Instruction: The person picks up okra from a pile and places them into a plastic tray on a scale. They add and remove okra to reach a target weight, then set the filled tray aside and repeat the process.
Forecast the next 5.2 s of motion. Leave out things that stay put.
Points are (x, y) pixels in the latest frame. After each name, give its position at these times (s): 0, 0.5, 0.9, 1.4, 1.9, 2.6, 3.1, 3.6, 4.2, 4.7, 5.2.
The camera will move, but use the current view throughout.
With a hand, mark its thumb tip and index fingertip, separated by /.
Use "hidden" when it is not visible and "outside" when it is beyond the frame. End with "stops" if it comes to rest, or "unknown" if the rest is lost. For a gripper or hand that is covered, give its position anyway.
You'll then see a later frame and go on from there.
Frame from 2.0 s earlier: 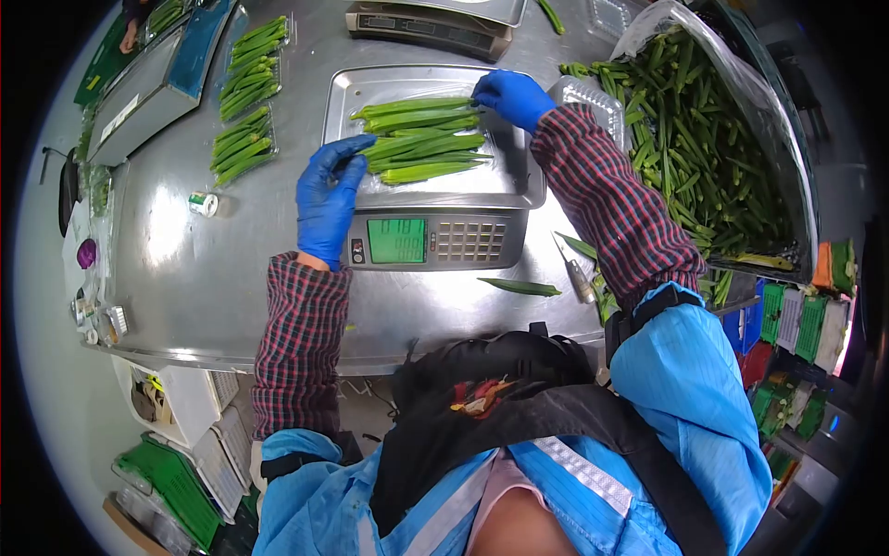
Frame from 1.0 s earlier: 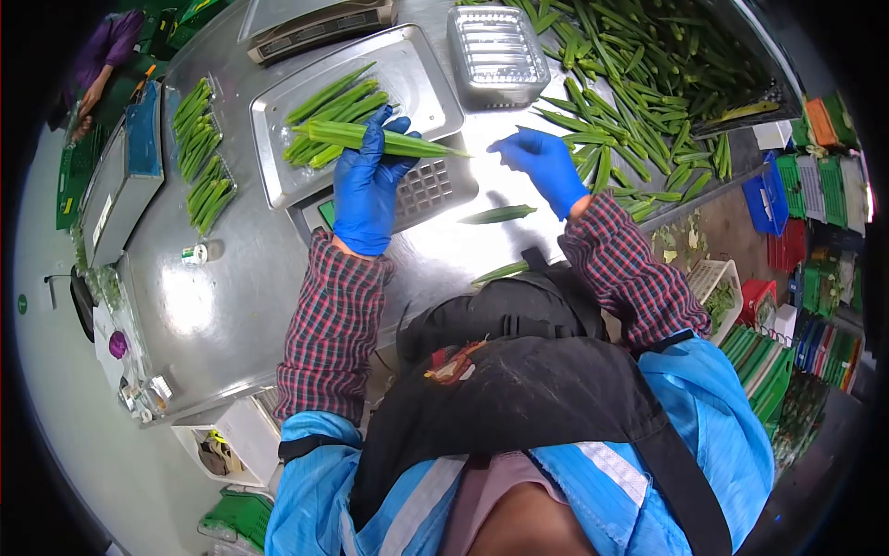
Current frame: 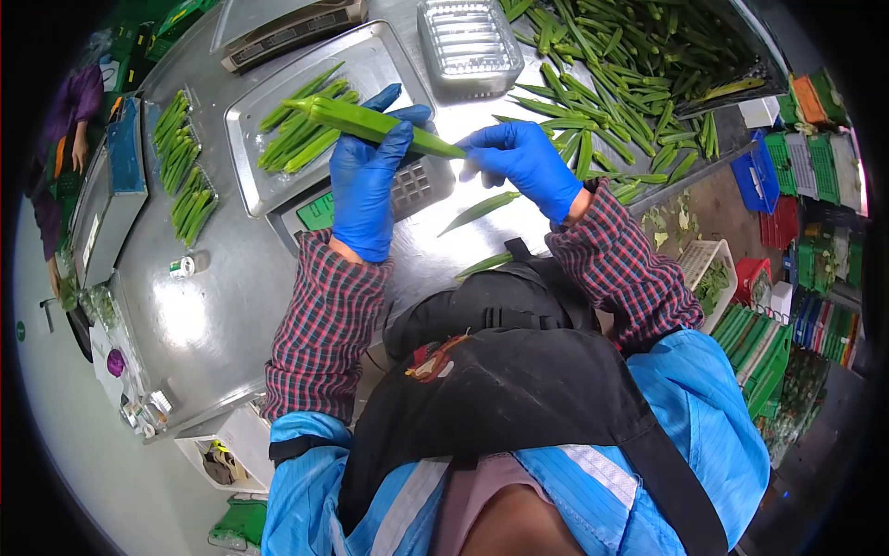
large light green okra pod: (375, 126) (364, 134) (386, 195) (417, 206) (432, 191) (448, 199) (329, 95) hidden hidden hidden hidden
small knife: hidden (477, 195) (520, 173) (537, 181) (522, 162) (537, 183) hidden hidden (530, 179) stops
dark green okra pod: (481, 210) (469, 216) (513, 192) (502, 187) (498, 213) stops
right hand: (470, 155)/(456, 151) (485, 196)/(478, 189) (514, 210)/(512, 191) (502, 203)/(506, 187) (524, 164)/(520, 153) (540, 192)/(537, 176) (362, 73)/(359, 81) (304, 80)/(309, 61) (335, 33)/(337, 29) (443, 19)/(430, 22) (435, 19)/(424, 22)

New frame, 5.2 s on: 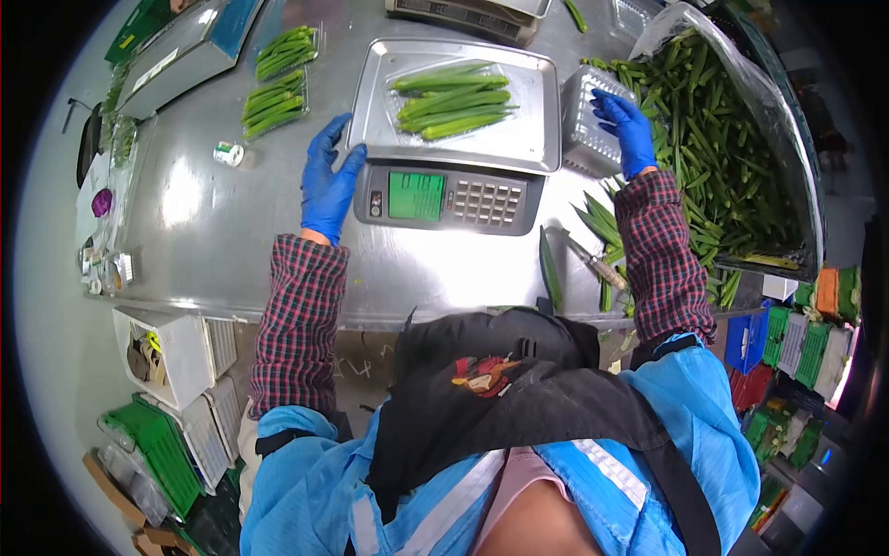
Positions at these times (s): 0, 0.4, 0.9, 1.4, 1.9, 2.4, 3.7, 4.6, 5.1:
clear plastic tray filled with okra: (451, 101) (458, 99) (309, 46) (289, 47) (293, 29) (293, 29) hidden hidden hidden
clear plastic tray filled with okra: (275, 103) (275, 103) (275, 103) (270, 80) (283, 57) stops
clear ribbed plastic tray: (597, 118) (597, 118) (597, 118) (597, 118) (597, 118) (603, 117) (451, 103) stops
bunch of okra pods: hidden hidden hidden hidden hidden hidden (683, 144) (695, 149) (689, 168)
left hand: (360, 148)/(345, 117) (413, 107)/(397, 85) (273, 128)/(269, 126) (265, 92)/(257, 100) (304, 74)/(307, 65) (513, 100)/(516, 88) (675, 166)/(663, 130) (689, 171)/(686, 133) (688, 194)/(691, 145)
right hand: (606, 97)/(594, 91) (509, 78)/(504, 83) (353, 18)/(349, 19) (318, 29)/(328, 25) (595, 73)/(594, 64) (603, 169)/(603, 159) (682, 179)/(707, 151) (689, 172)/(689, 144) (679, 177)/(687, 150)

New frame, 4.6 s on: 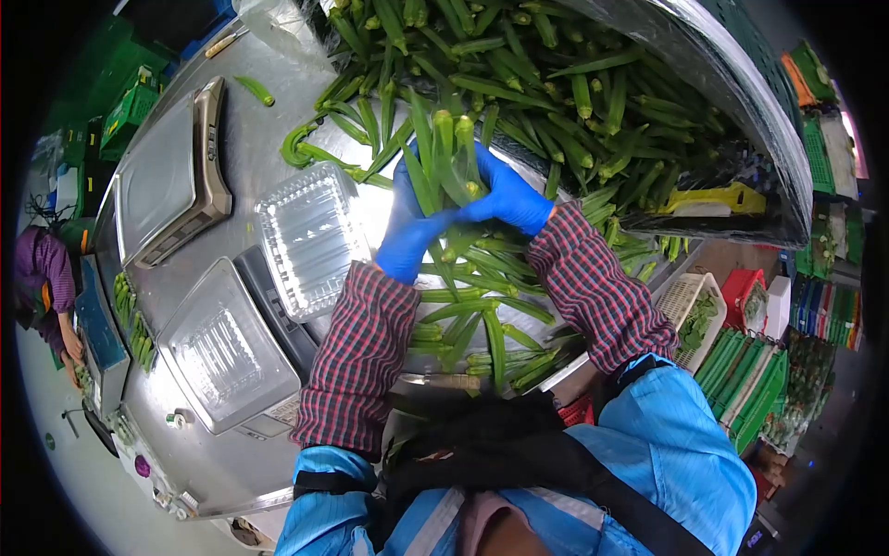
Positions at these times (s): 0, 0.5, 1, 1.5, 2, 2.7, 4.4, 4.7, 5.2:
bunch of okra pods: (446, 163) (459, 201) (456, 232) (316, 284) (203, 393) (209, 383) (205, 356) (205, 356) (200, 369)
left hand: (457, 213)/(423, 144) (484, 238)/(437, 161) (462, 237)/(441, 200) (344, 329)/(310, 273) (195, 411)/(188, 392) (193, 404)/(175, 388) (230, 432)/(210, 420) (223, 454)/(202, 445) (197, 409)/(192, 402)
right hand: (456, 217)/(447, 145) (448, 234)/(450, 158) (442, 266)/(445, 203) (316, 328)/(305, 256) (212, 402)/(191, 367) (210, 368)/(206, 342) (638, 304)/(625, 303) (514, 318)/(527, 288) (211, 375)/(183, 368)

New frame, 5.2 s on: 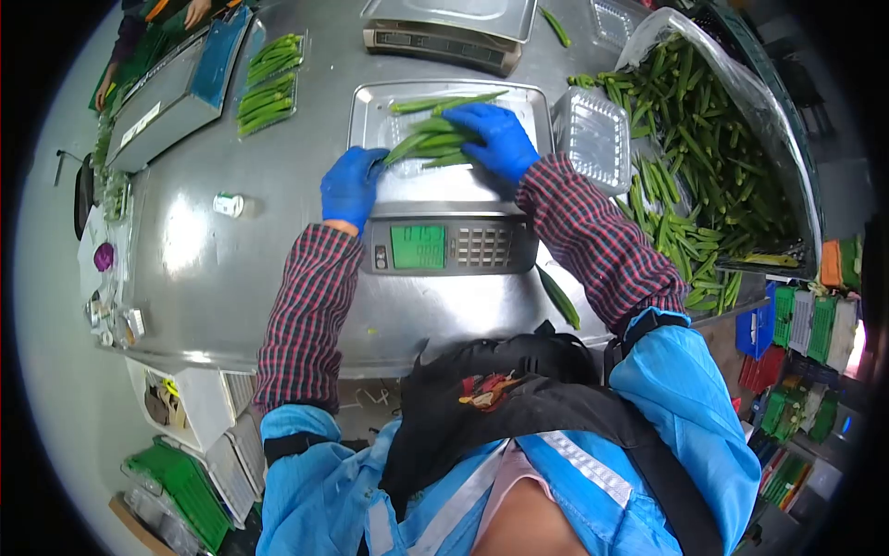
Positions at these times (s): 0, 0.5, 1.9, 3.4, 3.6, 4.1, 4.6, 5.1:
bunch of okra pods: (436, 135) (444, 145) (459, 153) (451, 146) stops
small green okra pod: hidden hidden hidden (648, 156) (557, 134) (531, 100) (615, 142) hidden
left hand: (381, 166)/(386, 154) (390, 128)/(382, 103) (438, 147)/(441, 114) (360, 196)/(360, 174) (366, 196)/(368, 175) (352, 205)/(351, 185) (358, 197)/(355, 174) (438, 166)/(414, 127)
right hand: (466, 144)/(452, 111) (508, 105)/(521, 82) (489, 133)/(486, 118) (638, 173)/(641, 159) (553, 153)/(551, 128) (521, 116)/(518, 97) (599, 159)/(595, 145) (481, 182)/(489, 142)

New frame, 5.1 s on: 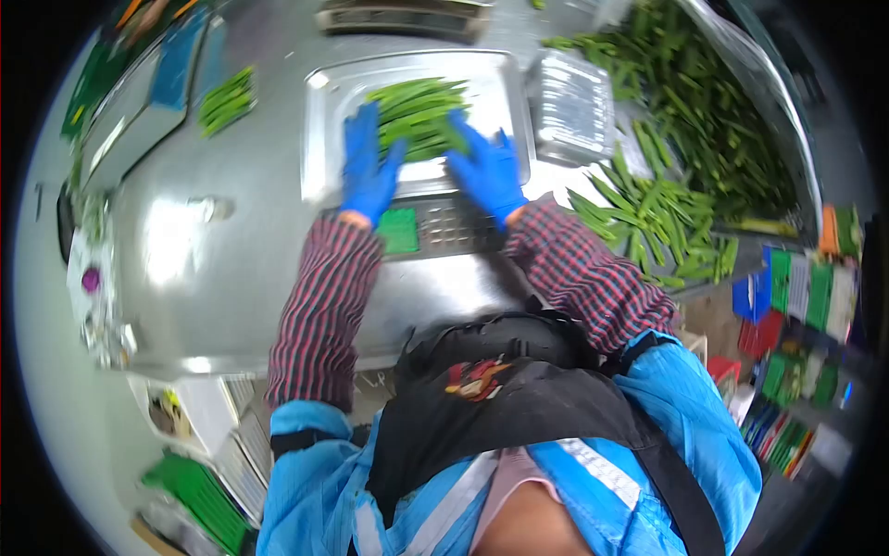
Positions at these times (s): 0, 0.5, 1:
green okra pod: (453, 135) (590, 159) (624, 171)
left hand: (399, 145)/(369, 107) (438, 139)/(452, 95) (442, 124)/(447, 83)
right hand: (446, 157)/(452, 113) (586, 175)/(591, 153) (628, 189)/(635, 174)

